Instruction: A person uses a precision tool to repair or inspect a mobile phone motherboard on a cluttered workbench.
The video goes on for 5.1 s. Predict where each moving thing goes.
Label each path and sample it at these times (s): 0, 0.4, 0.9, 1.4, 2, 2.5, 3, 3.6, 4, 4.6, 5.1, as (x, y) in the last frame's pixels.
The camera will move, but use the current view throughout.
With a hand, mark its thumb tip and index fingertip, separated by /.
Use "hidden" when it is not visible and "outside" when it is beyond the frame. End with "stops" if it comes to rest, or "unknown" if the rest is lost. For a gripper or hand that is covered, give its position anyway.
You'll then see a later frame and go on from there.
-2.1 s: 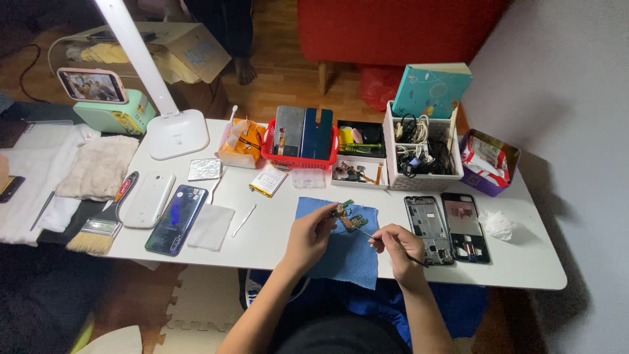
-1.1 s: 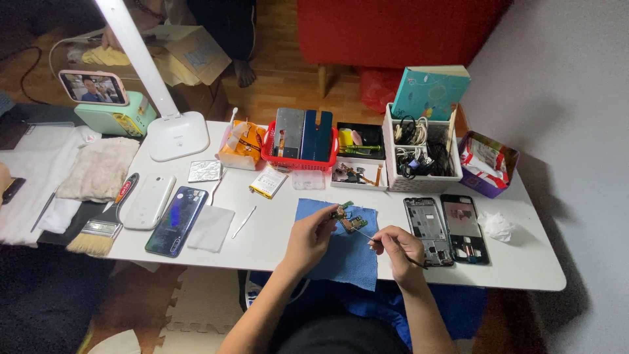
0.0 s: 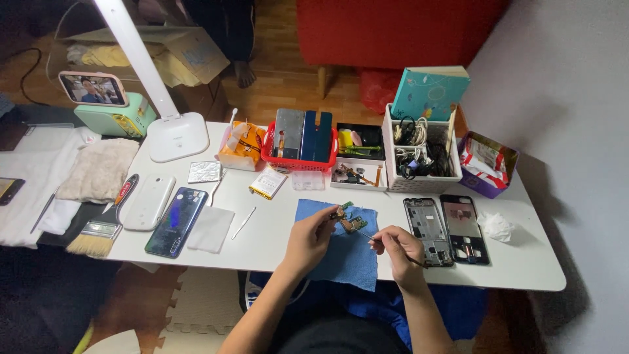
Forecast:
thin black-handled precision tool: (391, 248) (391, 248) (390, 247) (389, 247) (390, 248) (393, 250) (397, 247) (404, 242) (410, 238) (406, 246) (402, 247)
small green phone motherboard: (337, 213) (337, 213) (337, 214) (337, 213) (337, 213) (336, 212) (335, 210) (335, 210) (335, 206) (330, 201) (327, 201)
left hand: (332, 222)/(338, 206) (332, 223)/(338, 206) (332, 224)/(338, 207) (332, 224)/(338, 207) (331, 222)/(336, 205) (328, 223)/(333, 204) (329, 221)/(333, 202) (330, 220)/(333, 201) (328, 218)/(329, 200) (324, 214)/(321, 198) (326, 215)/(321, 199)
right hand: (383, 234)/(372, 240) (384, 233)/(374, 239) (382, 234)/(373, 240) (379, 235)/(372, 237) (369, 237)/(371, 234) (368, 237)/(370, 235) (373, 235)/(373, 232) (383, 233)/(379, 229) (405, 227)/(391, 221) (409, 245)/(383, 224) (404, 247)/(377, 225)

